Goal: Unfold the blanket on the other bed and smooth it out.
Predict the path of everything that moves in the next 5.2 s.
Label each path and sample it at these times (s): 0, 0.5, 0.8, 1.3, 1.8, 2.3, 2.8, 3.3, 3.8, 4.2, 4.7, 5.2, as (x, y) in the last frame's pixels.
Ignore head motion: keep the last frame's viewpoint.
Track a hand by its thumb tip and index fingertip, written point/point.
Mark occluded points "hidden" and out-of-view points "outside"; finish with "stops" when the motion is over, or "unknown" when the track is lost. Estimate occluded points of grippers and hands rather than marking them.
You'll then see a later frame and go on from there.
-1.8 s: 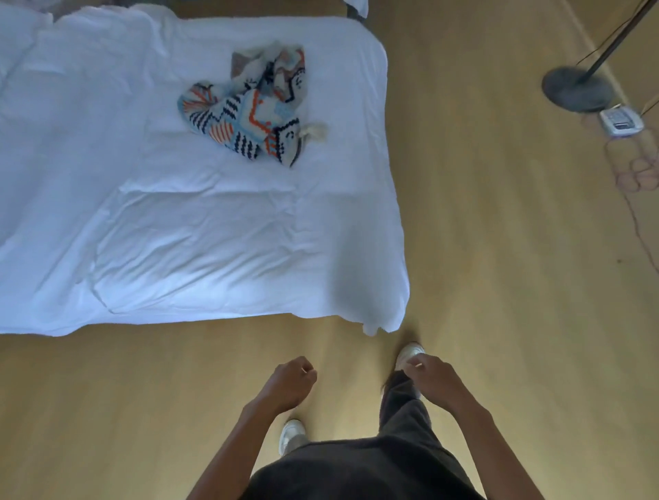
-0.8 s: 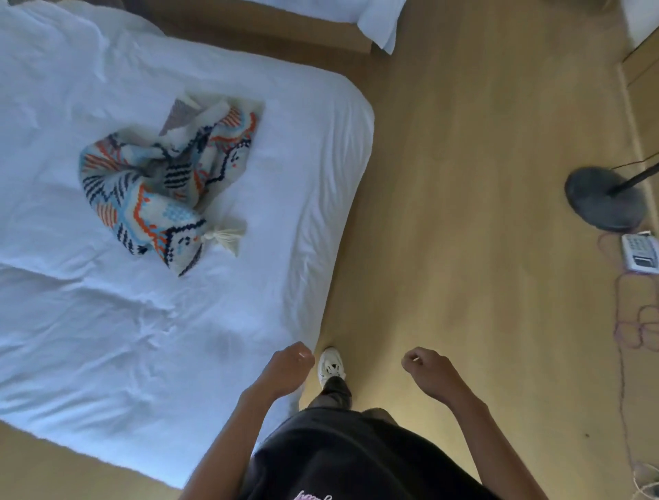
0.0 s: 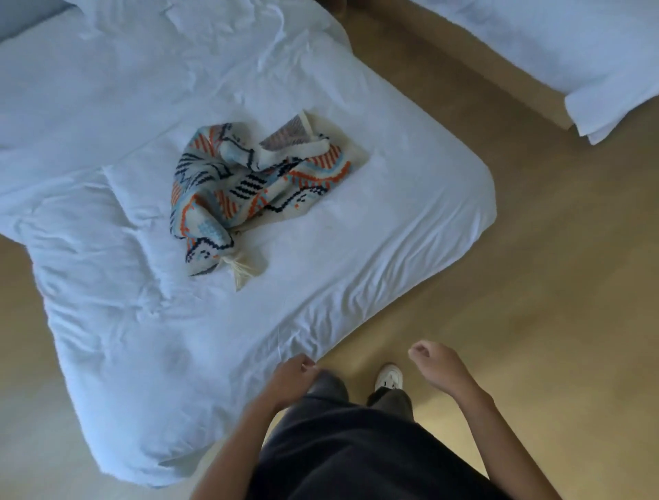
patterned knit blanket with tassels: (247, 186) (247, 186) (247, 186) (247, 186) (249, 187) (238, 189) (241, 192) (236, 193) (246, 203) (252, 207) (255, 209) (268, 199)
left hand: (315, 364)/(318, 367) (285, 310)/(290, 313) (258, 279)/(263, 283) (224, 271)/(218, 273) (178, 265)/(179, 262) (121, 298)/(129, 299) (168, 299)/(161, 312) (106, 309)/(104, 298) (189, 333)/(186, 312) (187, 343)/(189, 322) (182, 287)/(179, 286) (198, 257)/(196, 253)
right hand: (412, 349)/(408, 352) (358, 266)/(361, 275) (315, 234)/(318, 241) (238, 227)/(229, 225) (212, 263)/(198, 245) (208, 272)/(200, 267) (209, 269)/(196, 261) (241, 257)/(245, 260) (248, 290)/(233, 288) (276, 290)/(268, 288) (212, 249)/(208, 251) (215, 225)/(204, 221)

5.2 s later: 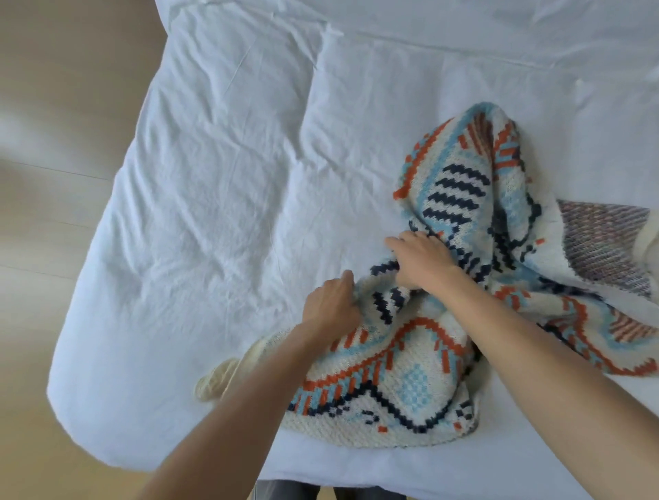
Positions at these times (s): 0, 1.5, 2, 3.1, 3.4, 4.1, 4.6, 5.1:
patterned knit blanket with tassels: (479, 273) (427, 235) (444, 241) (455, 251) (432, 215) (397, 200) (404, 207) (406, 181)
left hand: (347, 297)/(349, 291) (257, 206)/(262, 226) (295, 216)/(291, 229) (275, 184)/(277, 174) (231, 117)/(224, 85) (241, 132)/(217, 96) (265, 168)/(255, 147) (212, 60)/(212, 59)
right hand: (402, 268)/(390, 241) (320, 171)/(299, 148) (367, 229)/(367, 220) (358, 181)/(348, 166) (307, 125)/(281, 76) (296, 141)/(281, 103) (310, 171)/(300, 142) (287, 94)/(288, 70)

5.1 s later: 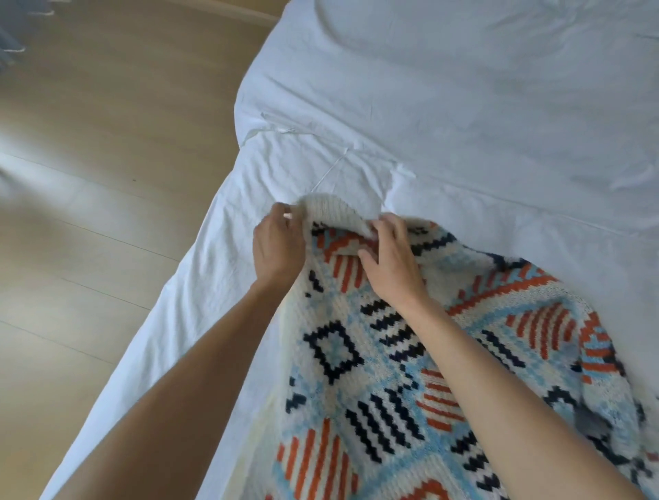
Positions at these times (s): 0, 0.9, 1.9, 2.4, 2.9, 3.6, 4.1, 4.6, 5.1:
patterned knit blanket with tassels: (494, 371) (478, 419) (479, 471) (471, 482) (466, 468) (486, 491) (511, 474) (513, 490) outside
left hand: (294, 213)/(292, 208) (275, 430)/(269, 422) outside outside outside outside outside outside outside
right hand: (364, 249)/(368, 226) (285, 427)/(250, 396) outside outside outside outside outside outside outside

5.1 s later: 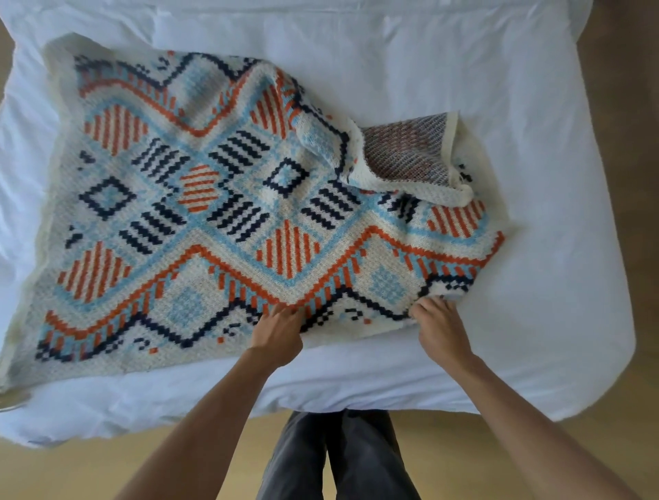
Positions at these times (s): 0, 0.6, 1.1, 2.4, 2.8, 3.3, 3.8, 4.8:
patterned knit blanket with tassels: (263, 201) (286, 197) (302, 187) (340, 184) (342, 188) (341, 187) (339, 187) (302, 182)
left hand: (289, 322)/(299, 314) (444, 291)/(430, 279) (378, 245)/(372, 238) (482, 303)/(473, 279) (472, 303)/(468, 285) (471, 308)/(469, 289) (466, 302)/(467, 286) (362, 196)/(358, 177)
right hand: (437, 327)/(420, 321) (493, 296)/(484, 270) (456, 243)/(433, 226) (553, 275)/(541, 281) (552, 306)/(542, 273) (582, 321)/(558, 292) (552, 301)/(540, 299) (426, 251)/(418, 223)

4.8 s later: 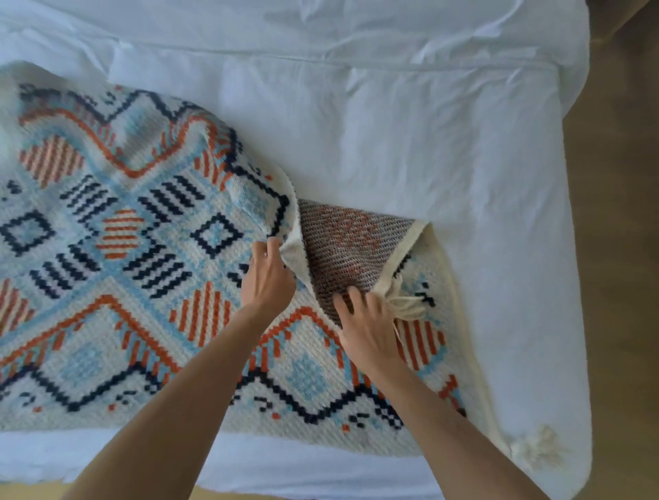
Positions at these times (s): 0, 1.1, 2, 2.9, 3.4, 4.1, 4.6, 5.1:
patterned knit blanket with tassels: (211, 247) (254, 242) (254, 226) (262, 236) (258, 244) (229, 238) stops
left hand: (279, 268)/(280, 246) (340, 89)/(346, 77) (436, 184)/(432, 176) (465, 295)/(479, 287) (485, 346)/(495, 332) (268, 283)/(272, 288) (114, 191)/(125, 184) (104, 103)/(110, 65)
right hand: (349, 333)/(344, 301) (501, 112)/(494, 109) (437, 259)/(440, 253) (473, 387)/(475, 395) (484, 441)/(495, 442) (342, 303)/(342, 292) (216, 200)/(222, 191) (203, 101)/(186, 69)

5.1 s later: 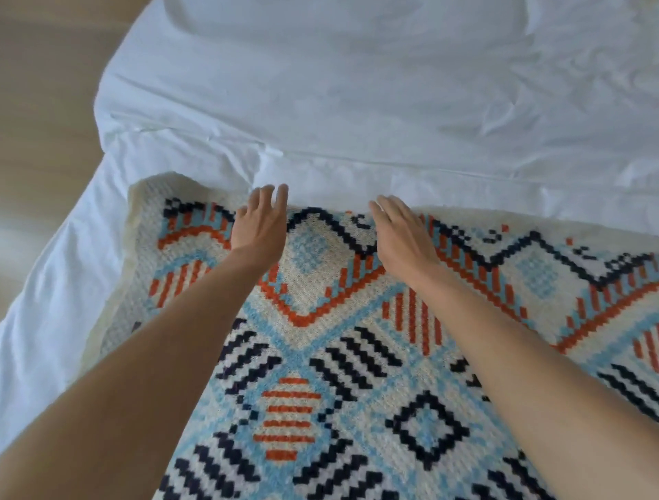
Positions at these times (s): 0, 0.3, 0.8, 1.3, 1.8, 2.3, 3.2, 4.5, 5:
patterned knit blanket with tassels: (412, 402) (408, 398) (404, 389) (368, 366) (323, 368) (292, 358) (393, 422) outside outside
left hand: (264, 226)/(280, 183) (264, 233)/(273, 215) (227, 197)/(231, 168) (159, 213)/(140, 182) (214, 276)/(214, 262) (99, 277)/(106, 288) (294, 377)/(295, 349) outside outside
right hand: (393, 230)/(375, 193) (382, 240)/(372, 221) (385, 207)/(379, 192) (342, 245)/(331, 210) (227, 243)/(185, 208) (195, 173)/(205, 174) (400, 404)/(391, 377) outside outside

